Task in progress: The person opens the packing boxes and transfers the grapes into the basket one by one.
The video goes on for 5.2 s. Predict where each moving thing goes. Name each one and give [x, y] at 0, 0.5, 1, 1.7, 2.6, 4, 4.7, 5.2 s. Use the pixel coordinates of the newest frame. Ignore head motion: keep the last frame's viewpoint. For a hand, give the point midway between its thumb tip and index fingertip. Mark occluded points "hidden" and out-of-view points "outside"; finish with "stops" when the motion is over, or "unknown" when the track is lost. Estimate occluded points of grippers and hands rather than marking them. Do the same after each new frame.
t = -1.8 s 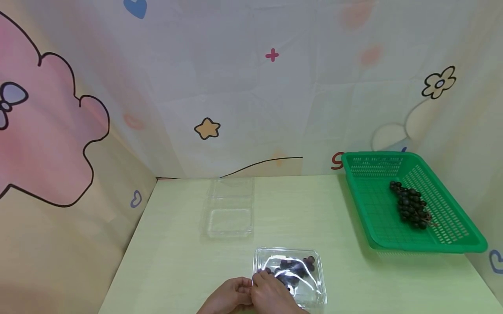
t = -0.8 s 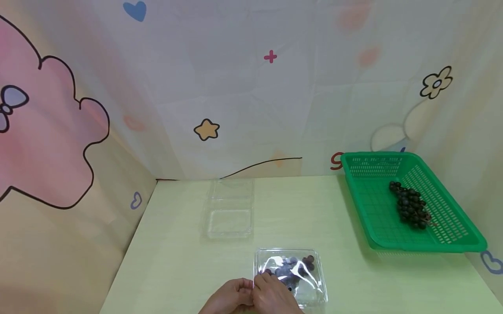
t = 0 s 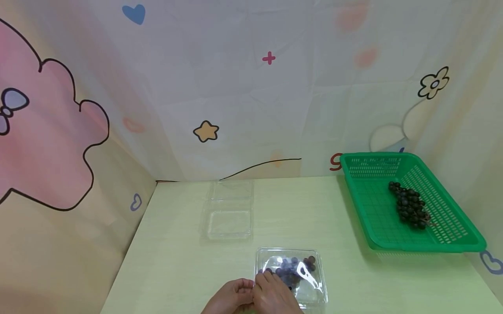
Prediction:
right hand: [260, 288] [261, 281] [261, 279] [277, 271] [298, 276] [302, 277] [305, 276] [309, 273]

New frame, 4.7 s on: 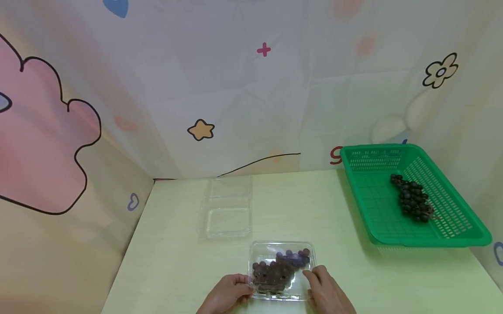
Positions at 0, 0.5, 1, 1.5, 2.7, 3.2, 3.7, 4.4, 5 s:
clear plastic clamshell box: [282, 270] [283, 270] [284, 269] [285, 268] [286, 264] [286, 260] stops
right hand: [306, 274] [309, 271] [311, 265] [314, 260] [315, 226] [314, 217] [313, 223] [313, 225] [313, 227]

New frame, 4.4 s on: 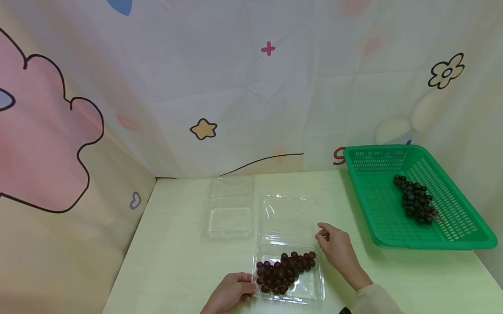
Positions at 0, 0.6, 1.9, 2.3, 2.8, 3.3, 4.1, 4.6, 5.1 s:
left hand: [260, 277] [260, 277] [260, 274] [256, 257] [259, 245] stops
right hand: [316, 225] [315, 228] [314, 230] [314, 230] [314, 230] [314, 230] [314, 228] [312, 226] [304, 231]

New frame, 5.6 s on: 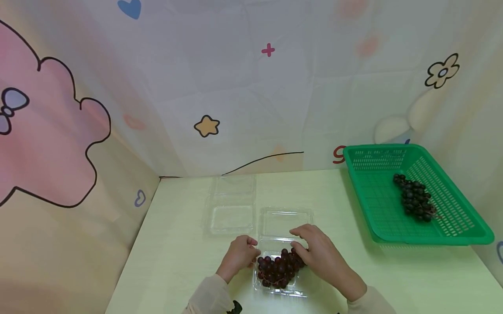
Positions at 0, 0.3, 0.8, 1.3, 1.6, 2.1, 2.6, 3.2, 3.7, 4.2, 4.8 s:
right hand: [290, 233] [284, 239] [276, 249] [270, 255] [268, 258] [263, 265] [262, 267] [265, 264] [267, 270] [271, 266] [273, 263]

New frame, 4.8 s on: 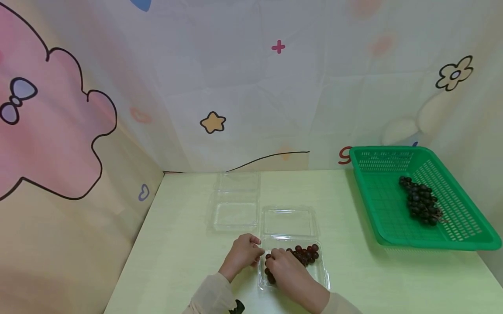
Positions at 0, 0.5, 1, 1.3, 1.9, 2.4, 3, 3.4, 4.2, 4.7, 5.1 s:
bunch of red grapes: [288, 263] [288, 263] [288, 265] [288, 266] [288, 266] [287, 266] [286, 269] [285, 269] [294, 259] [302, 250] [306, 247]
right hand: [276, 261] [275, 263] [272, 263] [271, 265] [272, 263] [275, 259] [279, 258] [281, 255] [293, 239] [304, 228] [306, 223]

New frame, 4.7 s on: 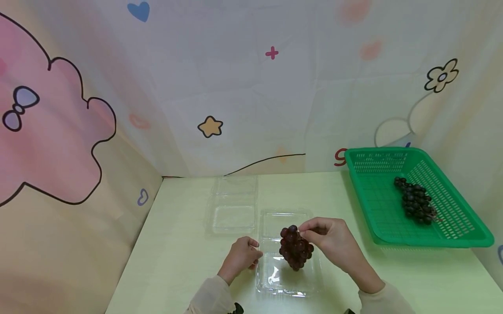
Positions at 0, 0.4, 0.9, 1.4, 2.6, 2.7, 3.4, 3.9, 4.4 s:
bunch of red grapes: [296, 247] [299, 243] [301, 237] [302, 236] [306, 220] [306, 218] [304, 210] [309, 207] [324, 206]
right hand: [300, 228] [302, 223] [305, 217] [307, 214] [310, 194] [311, 192] [311, 182] [316, 180] [331, 178]

